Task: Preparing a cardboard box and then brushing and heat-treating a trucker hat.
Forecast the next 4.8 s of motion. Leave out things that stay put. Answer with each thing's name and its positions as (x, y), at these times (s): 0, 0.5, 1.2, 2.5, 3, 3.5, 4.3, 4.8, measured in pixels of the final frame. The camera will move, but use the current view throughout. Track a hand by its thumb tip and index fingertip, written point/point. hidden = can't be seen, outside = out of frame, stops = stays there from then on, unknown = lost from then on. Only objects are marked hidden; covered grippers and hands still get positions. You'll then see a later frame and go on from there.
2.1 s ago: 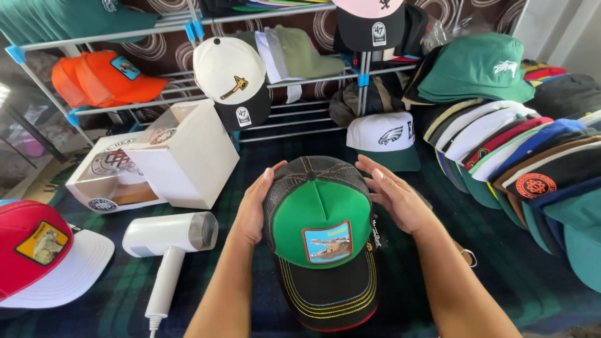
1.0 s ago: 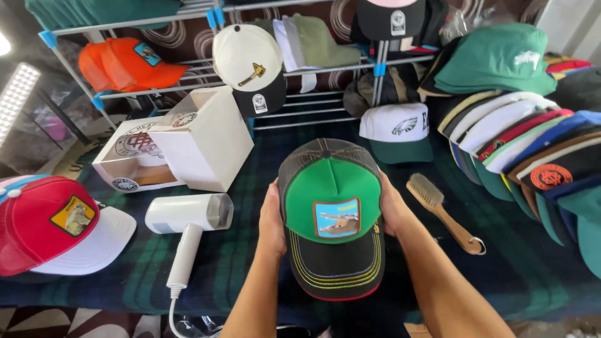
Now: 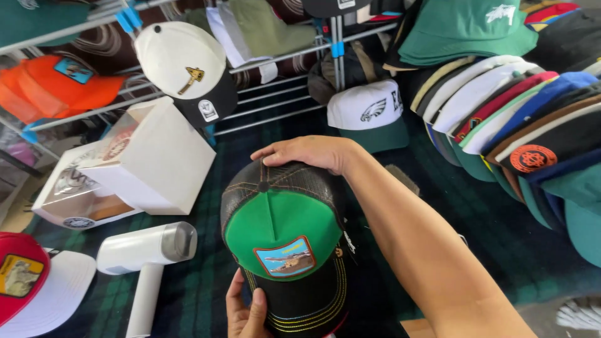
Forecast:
wooden bristle brush: (413, 191) (408, 198) (251, 184) (274, 165) (291, 178) (286, 182) (353, 255) (349, 219)
left hand: (259, 294)/(241, 270) (277, 296)/(230, 267) (268, 266)/(244, 231) (293, 254)/(267, 221) (269, 267)/(245, 233) (265, 267)/(237, 231) (268, 268)/(241, 231) (266, 271)/(238, 236)
right hand: (265, 162)/(249, 161) (413, 226)/(419, 185) (309, 191)/(304, 167) (329, 159)/(319, 146) (334, 162)/(322, 152) (322, 154)/(318, 148) (376, 240)/(367, 226) (385, 224)/(378, 192)

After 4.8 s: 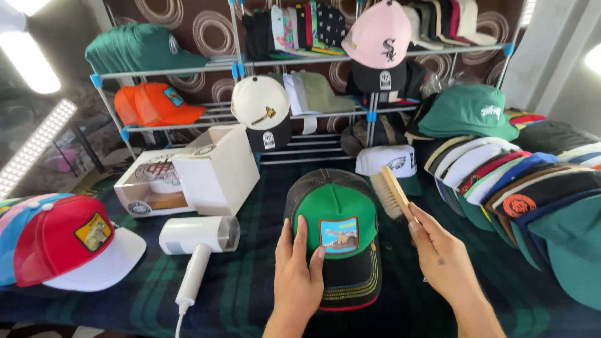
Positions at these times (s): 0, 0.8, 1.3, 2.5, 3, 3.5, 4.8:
wooden bristle brush: (398, 203) (396, 242) (374, 188) (392, 218) (414, 210) (345, 178) (275, 202)
left hand: (320, 250)/(302, 220) (321, 257)/(301, 226) (366, 246)/(347, 209) (361, 233)/(345, 205) (369, 237)/(344, 208) (337, 192)/(340, 195) (258, 217)/(269, 196)
right hand: (415, 226)/(409, 207) (408, 255)/(400, 247) (367, 184)/(371, 199) (405, 224)/(390, 224) (426, 238)/(424, 223) (341, 225)/(341, 205) (340, 224)/(340, 207)

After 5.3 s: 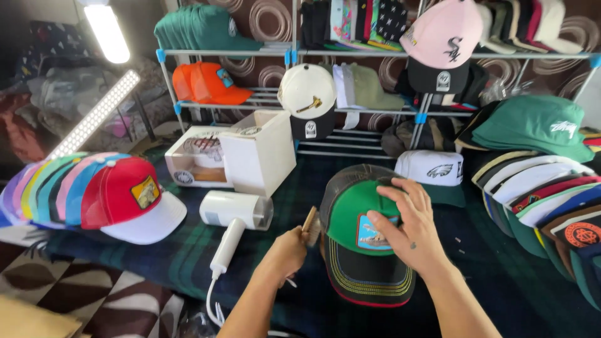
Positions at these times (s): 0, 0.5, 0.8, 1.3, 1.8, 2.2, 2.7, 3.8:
wooden bristle brush: (307, 231) (311, 233) (337, 194) (370, 180) (312, 187) (306, 233) (308, 195) (308, 202)
left hand: (307, 236)/(303, 230) (310, 246)/(303, 232) (332, 212)/(324, 186) (356, 195)/(360, 173) (304, 192)/(302, 182) (301, 237)/(302, 241) (300, 207)/(297, 194) (290, 204)/(295, 204)
right hand: (371, 216)/(381, 190) (369, 237)/(415, 190) (368, 236)/(412, 190) (368, 236)/(408, 190) stops

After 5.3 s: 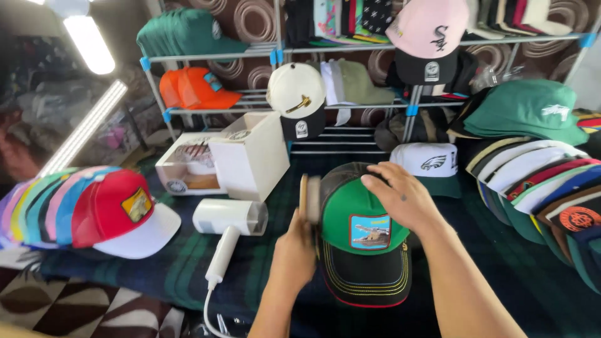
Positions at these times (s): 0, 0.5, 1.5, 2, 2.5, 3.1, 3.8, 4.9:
wooden bristle brush: (307, 208) (300, 216) (308, 215) (326, 168) (310, 196) (360, 173) (364, 160) (380, 162)
left hand: (307, 226)/(300, 209) (296, 227)/(296, 218) (308, 239)/(297, 219) (317, 179)/(318, 170) (305, 214)/(303, 198) (381, 190)/(363, 199) (398, 206)/(386, 195) (345, 169)/(350, 164)
right hand: (367, 178)/(368, 169) (365, 177)/(368, 168) (374, 175)/(369, 169) (386, 172)/(381, 172) (387, 176)/(379, 174) (384, 238)/(382, 194) (377, 160)/(396, 171) (410, 164)/(403, 164)

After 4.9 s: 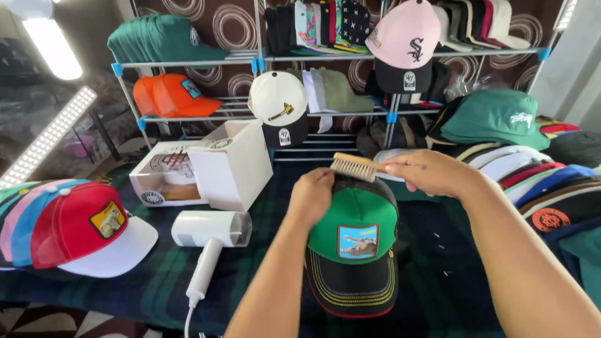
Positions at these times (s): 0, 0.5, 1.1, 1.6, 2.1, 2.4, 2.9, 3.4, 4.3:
wooden bristle brush: (364, 168) (399, 187) (412, 231) (401, 225) (416, 235) (368, 175) (347, 168) (384, 166) (394, 180)
left hand: (330, 176)/(335, 170) (314, 181)/(330, 172) (314, 176)/(325, 171) (327, 178)/(332, 174) (322, 179)/(323, 174) (323, 184)/(305, 169) (324, 185)/(290, 162) (321, 184)/(286, 159) (315, 184)/(315, 176)
right hand: (394, 169)/(387, 169) (416, 206)/(405, 202) (426, 247)/(416, 236) (411, 235)/(401, 225) (430, 261)/(427, 244) (386, 182)/(380, 175) (362, 167)/(357, 161) (399, 170)/(394, 168) (413, 195)/(406, 189)

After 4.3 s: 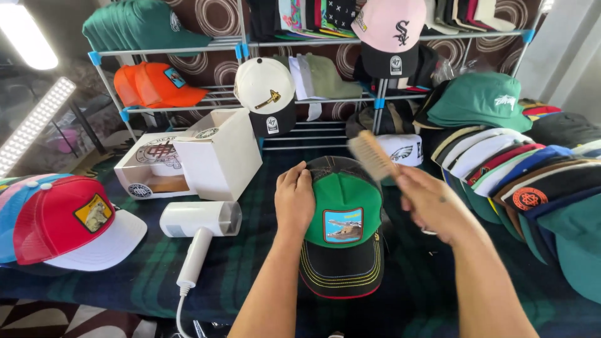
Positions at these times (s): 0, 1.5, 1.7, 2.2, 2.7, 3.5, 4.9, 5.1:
wooden bristle brush: (383, 165) (350, 278) (310, 253) (434, 257) (419, 255) (422, 245) (415, 163) (360, 226)
left hand: (305, 171)/(305, 163) (309, 280)/(310, 264) (308, 279)/(311, 274) (312, 282)/(318, 284) (321, 280)/(331, 273) (323, 281)/(333, 274) (322, 282)/(325, 285) (328, 277)/(294, 255)
right hand: (402, 180)/(395, 174) (370, 304)/(367, 280) (324, 271)/(334, 262) (456, 295)/(459, 287) (435, 283)/(436, 282) (436, 272)/(442, 270) (428, 182)/(437, 180) (380, 243)/(382, 230)

